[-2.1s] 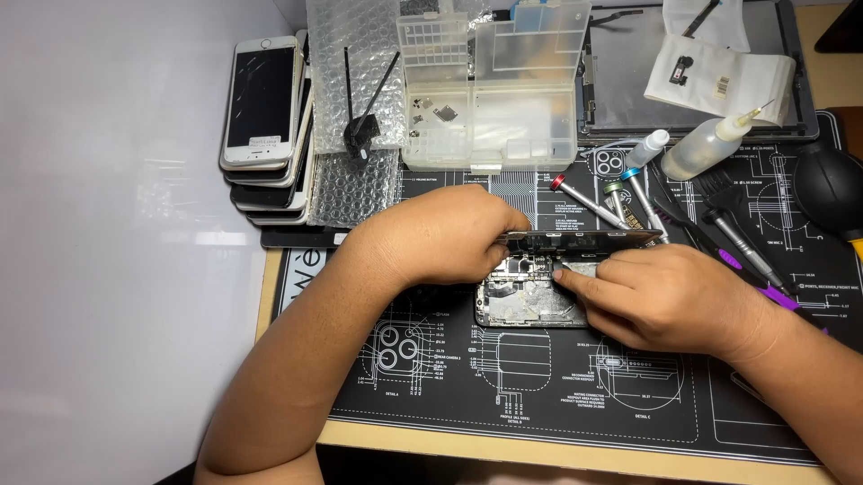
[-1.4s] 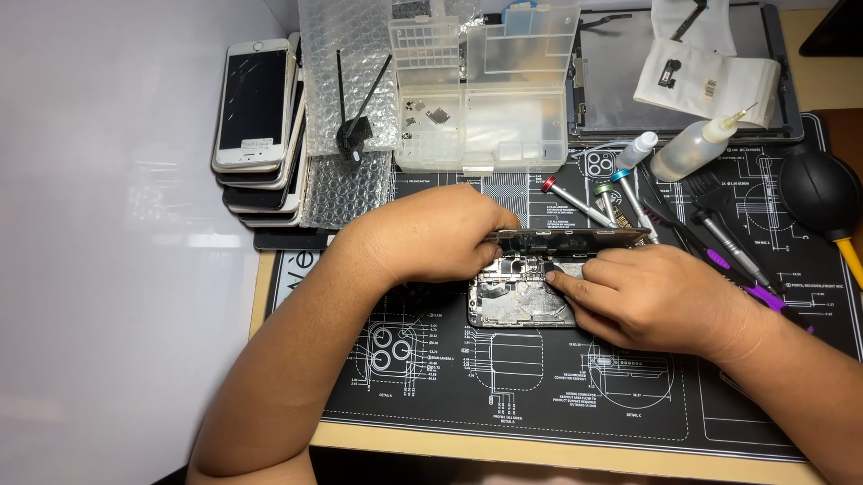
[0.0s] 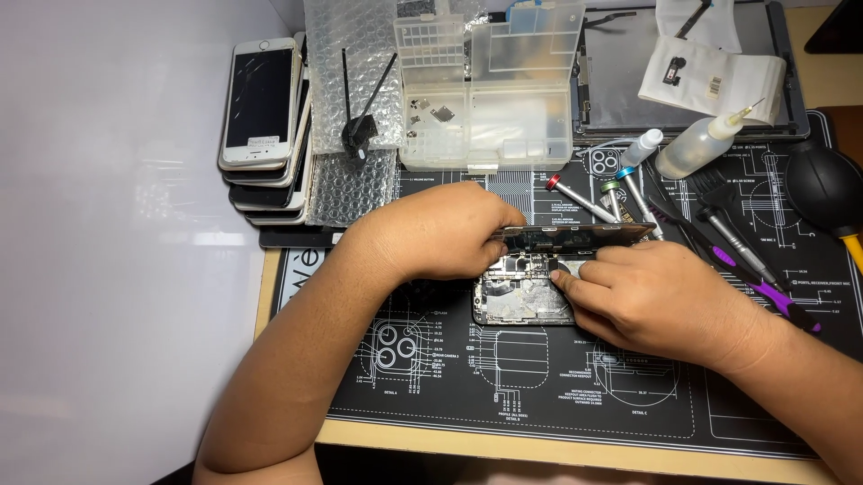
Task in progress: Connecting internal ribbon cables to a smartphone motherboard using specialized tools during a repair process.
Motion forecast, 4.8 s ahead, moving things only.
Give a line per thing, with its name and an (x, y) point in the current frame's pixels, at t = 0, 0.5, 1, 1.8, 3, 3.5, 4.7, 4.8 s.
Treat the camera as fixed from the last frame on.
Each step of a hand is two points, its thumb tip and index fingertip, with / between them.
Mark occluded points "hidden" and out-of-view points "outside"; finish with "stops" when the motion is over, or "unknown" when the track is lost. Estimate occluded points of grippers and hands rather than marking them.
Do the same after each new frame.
black smartphone with cracked screen: (550, 278) (552, 277) (554, 277) (555, 281) (568, 285) (565, 288) (552, 285) (552, 285)
left hand: (492, 247)/(495, 254) (494, 248)/(497, 254) (492, 248)/(497, 253) (530, 268)/(502, 259) (545, 337)/(522, 262) (534, 334)/(523, 258) (495, 338)/(503, 242) (494, 337)/(505, 242)
right hand: (569, 306)/(559, 277) (575, 302)/(558, 276) (566, 304)/(559, 279) (571, 305)/(559, 278) (582, 334)/(576, 247) (579, 338)/(576, 249) (574, 337)/(586, 254) (575, 338)/(589, 253)

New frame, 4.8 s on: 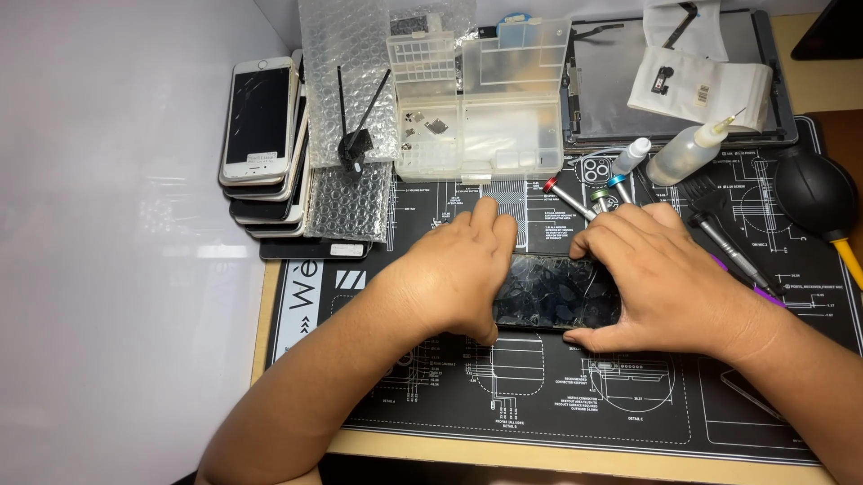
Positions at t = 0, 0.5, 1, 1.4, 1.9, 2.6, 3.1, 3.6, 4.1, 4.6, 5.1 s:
black smartphone with cracked screen: (546, 292) (554, 270) (567, 260) (567, 262) (566, 256) (563, 243) (583, 232) (553, 246) (537, 242) (578, 305) (577, 303)
left hand: (490, 344)/(499, 250) (491, 307)/(532, 220) (520, 261)/(550, 236) (532, 275)/(572, 234) (519, 260)/(561, 229) (512, 285)/(567, 175) (578, 275)/(594, 179) (519, 259)/(573, 187) (490, 208)/(590, 184) (560, 275)/(641, 313) (568, 272)/(639, 310)
right hand: (569, 344)/(582, 260) (572, 328)/(598, 246) (573, 316)/(616, 239) (570, 313)/(615, 234) (568, 302)/(590, 213) (565, 300)/(605, 202) (560, 320)/(620, 208) (528, 336)/(597, 225) (555, 317)/(597, 232) (720, 252)/(724, 214) (706, 199)/(723, 184)

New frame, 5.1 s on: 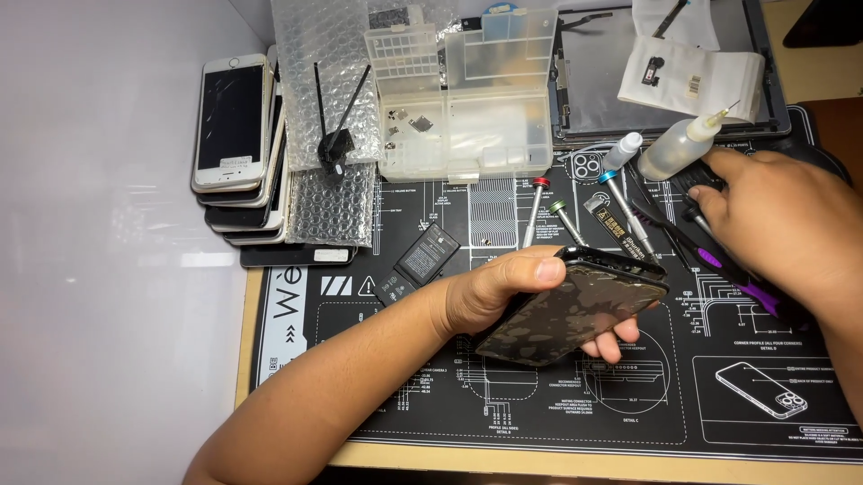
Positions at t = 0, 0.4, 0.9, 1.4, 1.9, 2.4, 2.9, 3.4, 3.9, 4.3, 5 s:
black smartphone with cracked screen: (572, 306) (572, 303) (571, 306) (558, 308) (552, 303) (552, 297) (557, 275) (562, 277) (566, 282) (568, 280) (568, 270)
wide black cleaning brush: (699, 186) (699, 186) (699, 186) (707, 193) (715, 198) (755, 201) (709, 239) (685, 245) (728, 230) (698, 263) (682, 250)
left hand: (562, 275)/(635, 312) (562, 271)/(637, 310) (549, 262)/(639, 315) (529, 245)/(638, 316) (523, 237)/(631, 307) (515, 235)/(629, 295) (529, 268)/(603, 245) (536, 274)/(605, 245) (542, 281)/(613, 254) (543, 285)/(612, 252) (548, 292)/(611, 243)
right hand: (701, 192)/(717, 176) (700, 192)/(718, 163) (713, 192)/(720, 171) (707, 202)/(711, 166) (715, 231)/(712, 174) (780, 234)/(784, 207) (717, 268)/(711, 213) (698, 266)/(684, 225) (728, 264)/(735, 196) (710, 288)/(697, 238) (700, 273)/(679, 219)

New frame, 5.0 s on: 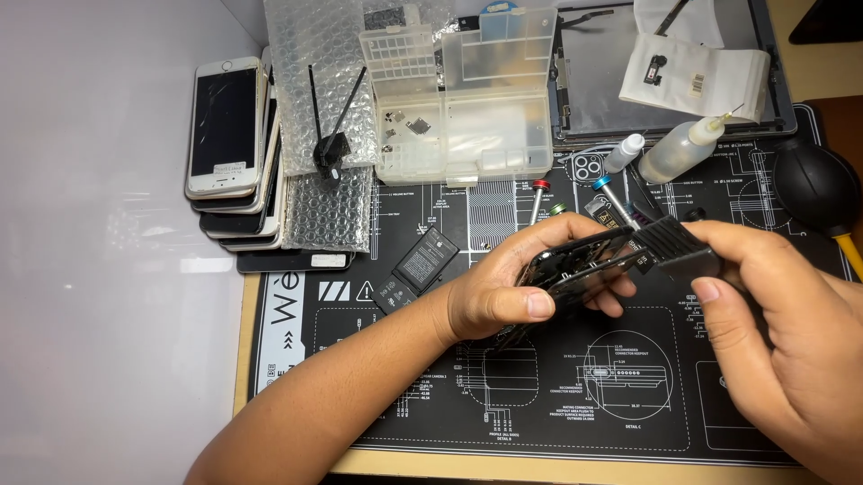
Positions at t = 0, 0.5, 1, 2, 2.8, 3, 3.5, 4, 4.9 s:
wide black cleaning brush: (690, 259) (675, 264) (644, 285) (700, 275) (702, 247) (722, 255) (707, 269) (738, 248) (727, 273)
left hand: (551, 304)/(616, 250) (558, 308)/(620, 250) (579, 313)/(622, 254) (575, 311)/(618, 255) (572, 314)/(620, 260) (571, 331)/(621, 264) stops
right hand: (710, 282)/(687, 225) (698, 293)/(667, 218) (666, 323)/(643, 243) (724, 313)/(715, 241) (716, 271)/(709, 211) (741, 292)/(732, 225) (729, 299)/(714, 243) (758, 281)/(754, 219) (766, 294)/(747, 237)

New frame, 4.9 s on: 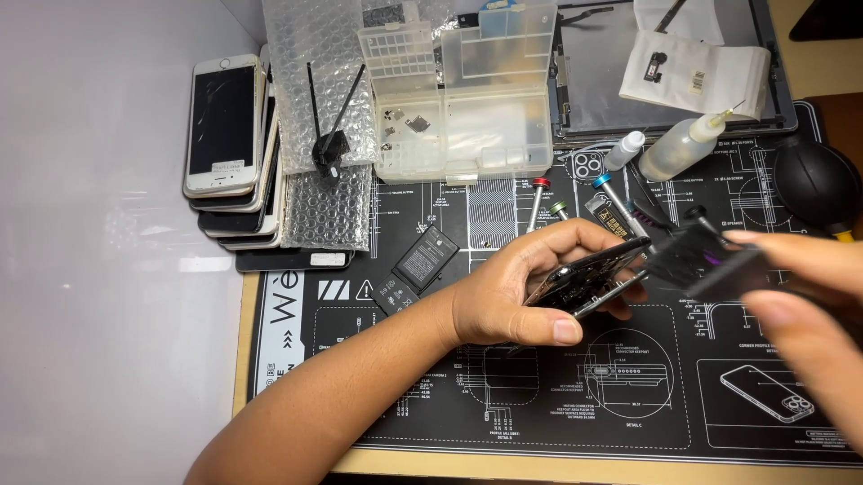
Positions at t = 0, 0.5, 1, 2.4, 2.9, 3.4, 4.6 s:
black smartphone with cracked screen: (587, 283) (599, 287) (601, 265) (535, 335) (533, 336) (533, 335) (543, 332)
wide black cleaning brush: (731, 273) (735, 233) (740, 191) (585, 214) (590, 213) (597, 211) (668, 233)
left hand: (575, 329)/(624, 263) (584, 332)/(630, 266) (629, 300)/(595, 259) (611, 372)/(561, 288) (621, 368)/(562, 284) (571, 385)/(557, 279) (541, 291)/(521, 287)

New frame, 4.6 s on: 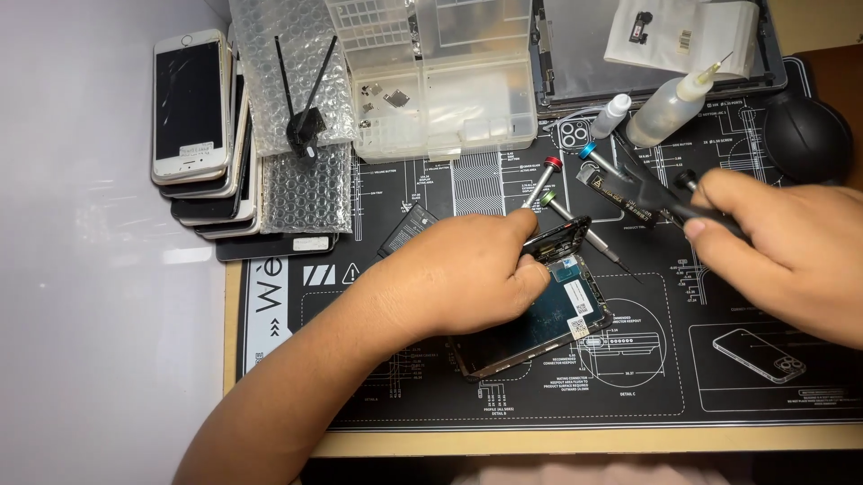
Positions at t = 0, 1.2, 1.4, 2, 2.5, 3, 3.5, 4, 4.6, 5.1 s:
wide black cleaning brush: (658, 197) (617, 260) (630, 254) (632, 246) (653, 248) (727, 174) (704, 158) stops
purple and black toothbrush: (719, 236) (719, 236) (719, 236) (719, 236) (719, 236) (719, 236) (719, 236) (649, 201) (618, 240) (614, 244)
left hand: (528, 261)/(509, 260) (496, 286)/(506, 246) (488, 282)/(506, 246) (505, 293)/(509, 245) (504, 294)/(509, 247) (504, 292)/(510, 246) (509, 288)/(509, 244) (512, 281)/(509, 240) (491, 267)/(510, 240) (490, 265)/(508, 240)
right hand: (693, 229)/(717, 242) (652, 267)/(667, 288) (665, 264)/(678, 286) (671, 260)/(677, 277) (699, 252)/(713, 269) (756, 198)/(773, 202) (682, 213)/(698, 197) (688, 227)/(695, 216) (660, 251)/(649, 243) (658, 252)/(651, 243)

